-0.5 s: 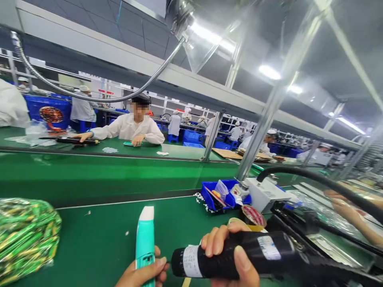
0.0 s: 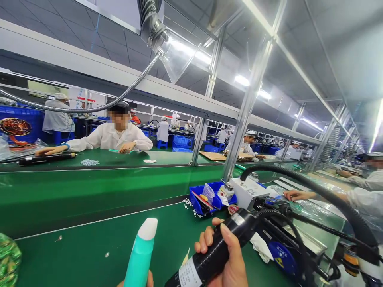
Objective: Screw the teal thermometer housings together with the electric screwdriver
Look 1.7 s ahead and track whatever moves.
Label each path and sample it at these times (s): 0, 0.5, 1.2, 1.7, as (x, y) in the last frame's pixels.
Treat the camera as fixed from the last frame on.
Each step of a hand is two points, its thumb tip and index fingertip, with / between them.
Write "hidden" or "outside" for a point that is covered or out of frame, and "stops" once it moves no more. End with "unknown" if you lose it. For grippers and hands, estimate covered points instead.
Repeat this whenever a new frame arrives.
teal and white thermometer with white cap: (130, 275) (132, 277) outside outside
black electric screwdriver: (215, 254) (232, 269) (205, 272) (204, 271)
right hand: (226, 223)/(217, 223) (236, 247)/(225, 239) (198, 261)/(195, 244) (191, 270)/(191, 256)

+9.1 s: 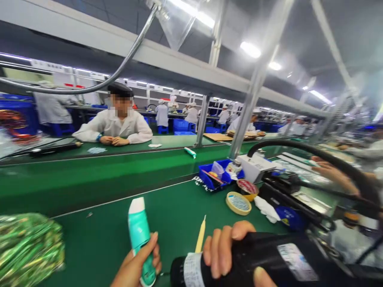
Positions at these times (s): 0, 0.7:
black electric screwdriver: (257, 263) (224, 267)
right hand: (260, 279)/(235, 243) (219, 275)/(208, 246)

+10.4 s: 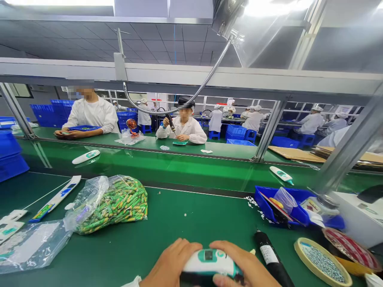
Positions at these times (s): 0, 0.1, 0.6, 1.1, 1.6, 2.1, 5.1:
teal and white thermometer with pointed tip: (209, 264) (217, 245) (236, 244) (248, 245) (255, 247) (257, 250) hidden
clear bag of green batteries: (109, 204) (109, 204) (109, 204) (109, 204) (109, 204) (109, 204) (118, 204)
left hand: (203, 286)/(201, 251) (195, 260)/(194, 231) (186, 213)/(186, 215) (187, 214)/(185, 213) (188, 213)/(184, 213) (189, 189)/(186, 189) (67, 209)/(66, 209)

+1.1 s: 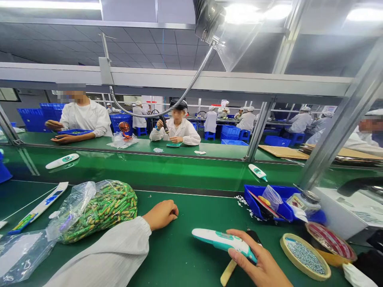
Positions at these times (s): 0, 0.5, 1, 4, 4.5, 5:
teal and white thermometer with pointed tip: (224, 243) (225, 243) (225, 245) hidden (178, 223) (175, 219)
clear bag of green batteries: (96, 211) (96, 211) (96, 211) (110, 208) (111, 207) (99, 206)
left hand: (178, 216)/(176, 215) (179, 215)/(175, 215) (180, 191)/(177, 191) (52, 217)/(51, 217) (67, 208)/(68, 209) (65, 194)/(71, 198)

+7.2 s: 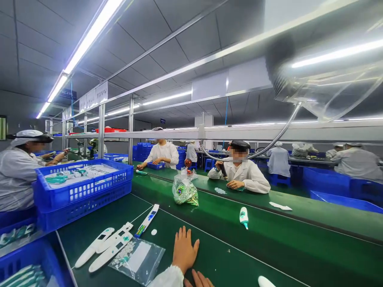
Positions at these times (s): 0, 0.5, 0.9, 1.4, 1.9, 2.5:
teal and white thermometer with pointed tip: (268, 283) (268, 283) (268, 283) outside outside outside
left hand: (198, 239)/(190, 230) (197, 243)/(194, 234) (199, 238)/(196, 225) outside outside outside

